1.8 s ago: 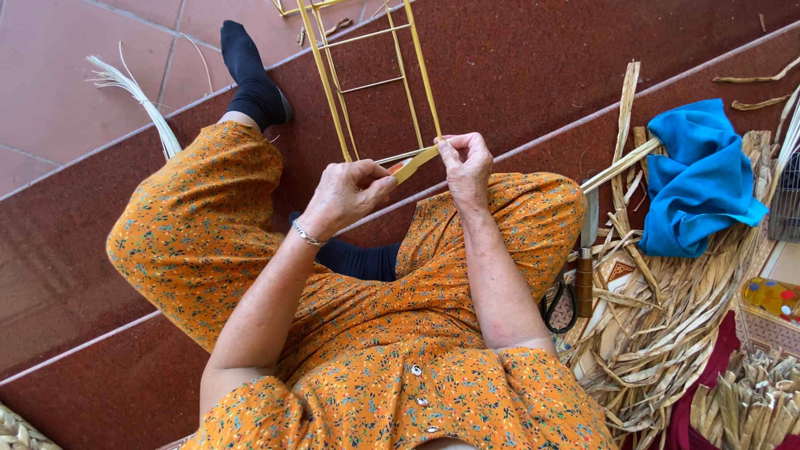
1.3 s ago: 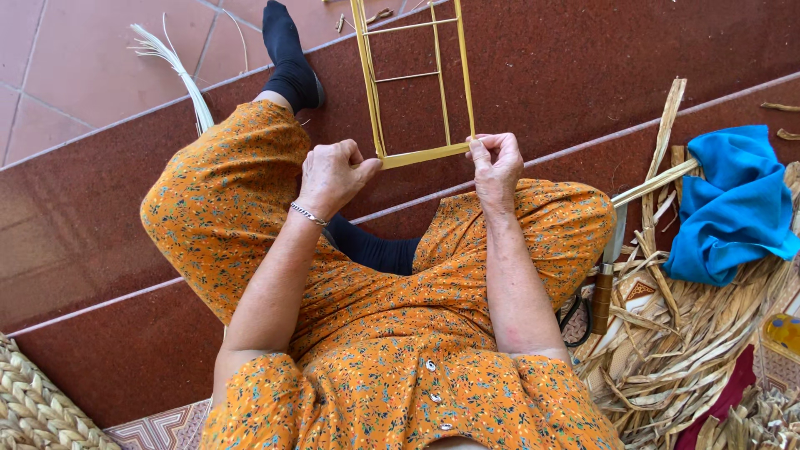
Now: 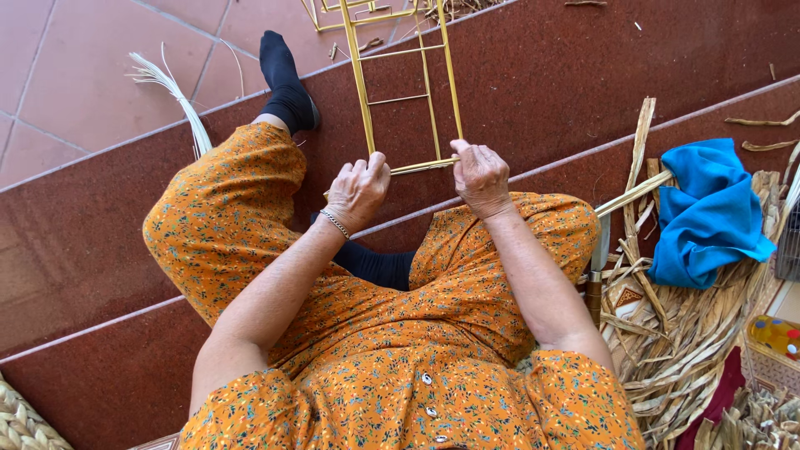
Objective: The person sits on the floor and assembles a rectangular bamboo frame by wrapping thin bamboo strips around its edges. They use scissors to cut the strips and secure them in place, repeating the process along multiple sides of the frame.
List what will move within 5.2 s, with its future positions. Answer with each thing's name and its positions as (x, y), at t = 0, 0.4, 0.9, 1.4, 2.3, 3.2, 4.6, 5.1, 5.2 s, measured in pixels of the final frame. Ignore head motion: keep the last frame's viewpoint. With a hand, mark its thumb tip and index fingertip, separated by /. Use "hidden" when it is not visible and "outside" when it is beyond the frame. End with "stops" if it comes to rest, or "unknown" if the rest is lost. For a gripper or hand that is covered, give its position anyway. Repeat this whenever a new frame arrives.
yellow house-shaped frame: (402, 77) (404, 75) (420, 79) (420, 90) (411, 80) (421, 83) (390, 44) (405, 56) (405, 56)
roll of yellow tape: (328, 195) (352, 188) (382, 180) (383, 175) (378, 187) hidden (314, 66) (425, 170) (428, 177)
large black scissors: (575, 309) (575, 309) (560, 308) (623, 317) (417, 215) (616, 286) (603, 293) stops
left hand: (377, 174)/(377, 168) (388, 162)/(384, 163) (392, 155)/(382, 131) (389, 163)/(381, 157) (386, 169)/(378, 168) (412, 168)/(405, 167) (281, 3)/(280, 9) (424, 170)/(429, 158) (425, 180)/(431, 167)
right hand: (462, 146)/(459, 146) (493, 172)/(507, 152) (547, 322)/(561, 303) (603, 328)/(612, 303) (428, 225)/(419, 221) (595, 298)/(618, 293) (468, 108)/(464, 104) (438, 173)/(444, 160) (442, 171)/(445, 167)

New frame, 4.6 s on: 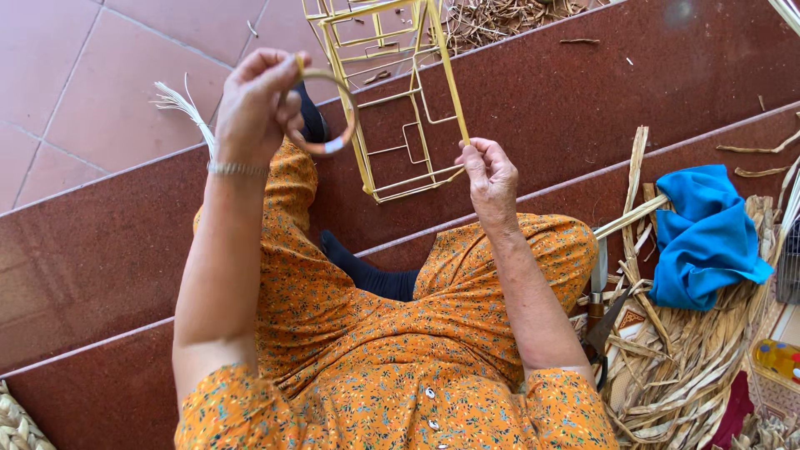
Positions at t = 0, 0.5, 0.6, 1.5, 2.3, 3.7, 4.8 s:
yellow house-shaped frame: (390, 94) (403, 107) (403, 107) (403, 107) (403, 107) (409, 114) (403, 118)
roll of yellow tape: (320, 112) (422, 210) (424, 216) (412, 206) (425, 241) (411, 204) hidden
left hand: (292, 59)/(291, 64) (420, 210)/(425, 199) (422, 219)/(427, 207) (413, 215)/(415, 208) (394, 255)/(398, 256) (406, 219)/(404, 210) (386, 207)/(375, 199)
right hand: (466, 148)/(463, 144) (434, 213)/(440, 200) (438, 210)/(441, 207) (492, 166)/(492, 169) (468, 235)/(458, 230) (476, 167)/(495, 167) (470, 176)/(460, 173)

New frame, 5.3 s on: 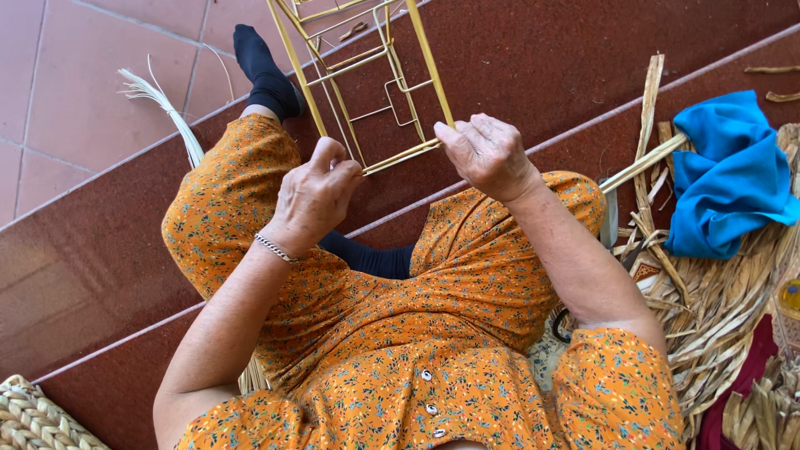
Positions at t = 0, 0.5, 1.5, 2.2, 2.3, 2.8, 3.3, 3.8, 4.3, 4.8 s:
yellow house-shaped frame: (365, 77) (401, 63) (400, 67) (354, 91) (348, 93) (333, 91) (335, 94) stops
roll of yellow tape: hidden hidden (363, 152) (358, 171) (357, 172) (350, 177) (354, 205) (360, 218) (359, 217) (365, 216)
large black scissors: (562, 325) (562, 325) (640, 305) (440, 254) (435, 247) (426, 238) (423, 242) (419, 235) (411, 233) (407, 228)
left hand: (360, 175)/(355, 174) (371, 167)/(366, 163) (361, 165)/(348, 131) (358, 169)/(352, 165) (357, 169)/(352, 167) (350, 162)/(349, 163) (345, 168)/(344, 171) (360, 186)/(361, 188) (364, 186)/(362, 189) (367, 189)/(366, 191)
right hand: (449, 135)/(444, 126) (489, 156)/(504, 127) (626, 308)/(661, 301) (458, 301)/(443, 241) (447, 291)/(437, 232) (444, 278)/(430, 228) (442, 283)/(423, 232) (438, 272)/(421, 237) (424, 264)/(415, 220) (412, 258)/(408, 218)

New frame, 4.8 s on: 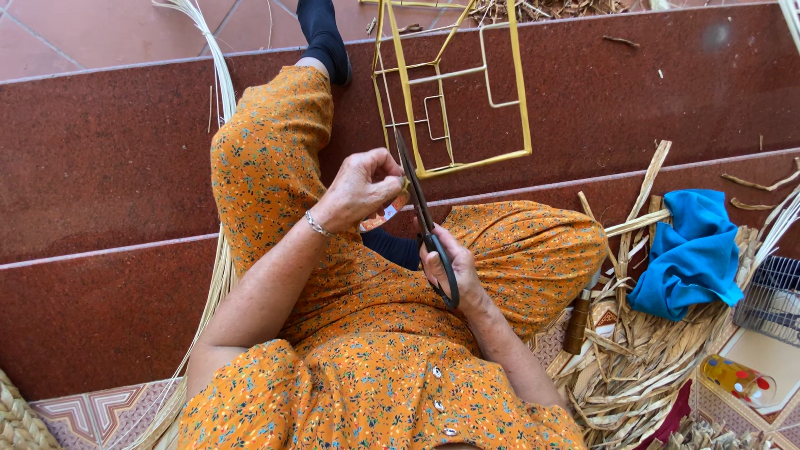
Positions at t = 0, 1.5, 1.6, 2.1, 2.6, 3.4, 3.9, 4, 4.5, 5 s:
roll of yellow tape: (388, 206) (454, 195) (448, 195) (434, 188) (414, 116) (368, 110) (345, 108) (347, 107) hidden hidden
left hand: (399, 181)/(396, 183) (463, 224)/(467, 206) (456, 224)/(459, 204) (437, 214)/(436, 167) (405, 131)/(405, 114) (412, 89)/(413, 77) (422, 94)/(416, 93) (420, 95)/(417, 93) (417, 87)/(420, 82) (447, 88)/(429, 75)
right hand: (432, 260)/(422, 220) (471, 211)/(480, 205) (466, 206)/(470, 200) (471, 173)/(476, 178) (504, 77)/(518, 87) (498, 69)/(504, 78) (483, 69)/(492, 77) stops

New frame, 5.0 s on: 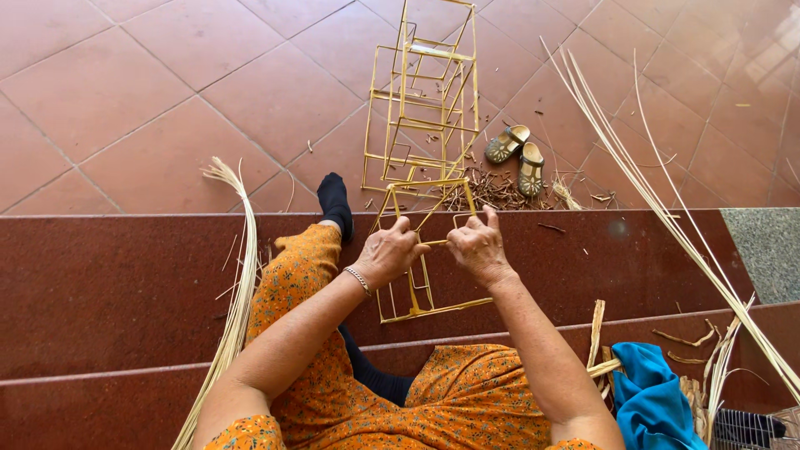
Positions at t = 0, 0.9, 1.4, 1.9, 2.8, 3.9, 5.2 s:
yellow house-shaped frame: (431, 250) (447, 254) (443, 246) (453, 245) (454, 244) (459, 239) (452, 262)
roll of yellow tape: hidden (390, 268) (388, 280) (400, 266) (416, 258) (426, 320) (446, 220)
large black scissors: hidden outside outside (530, 447) (464, 317) (597, 404) outside
left hand: (426, 251)/(412, 242) (397, 252)/(403, 247) (402, 260)/(404, 260) (402, 253)/(401, 253) (420, 247)/(417, 247) (429, 322)/(428, 320) (447, 182)/(444, 187)
right hand: (448, 241)/(455, 244) (556, 350)/(560, 344) outside (560, 444)/(581, 440) (490, 319)/(450, 325) (572, 419)/(602, 412) (473, 331)/(469, 329)

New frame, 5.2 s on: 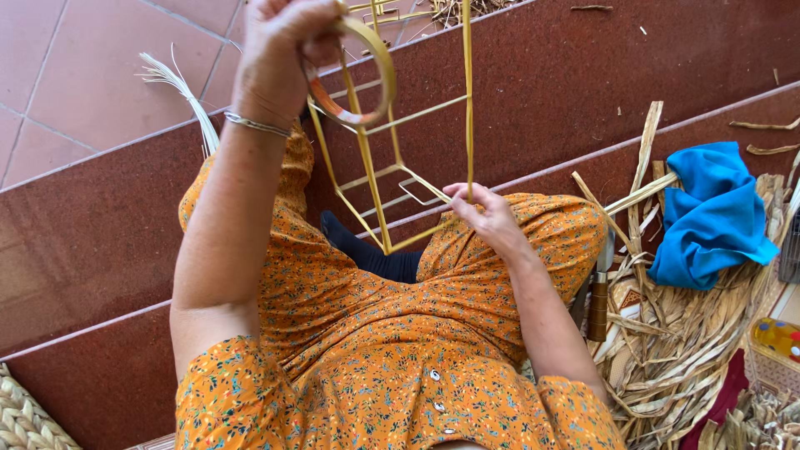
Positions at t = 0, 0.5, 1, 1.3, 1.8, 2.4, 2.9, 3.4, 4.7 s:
yellow house-shaped frame: (398, 125) (404, 128) (426, 81) (430, 46) (426, 45) (426, 45) (426, 45) (431, 54) (424, 52)
roll of yellow tape: (350, 72) (304, 47) (313, 123) (366, 157) (405, 119) (383, 132) (352, 105) hidden (298, 57)
left hand: (327, 6)/(327, 18) outside (293, 98)/(297, 98) (359, 143)/(366, 136) (405, 131)/(405, 106) (409, 167)/(413, 116) (345, 101)/(352, 94) (370, 41)/(343, 38) (383, 53)/(376, 45)
right hand: (450, 200)/(450, 196) (489, 118)/(463, 113) outside outside (427, 128)/(431, 100) (446, 112)/(446, 115) (464, 66)/(473, 73) (469, 38)/(476, 46) (448, 25)/(447, 27)

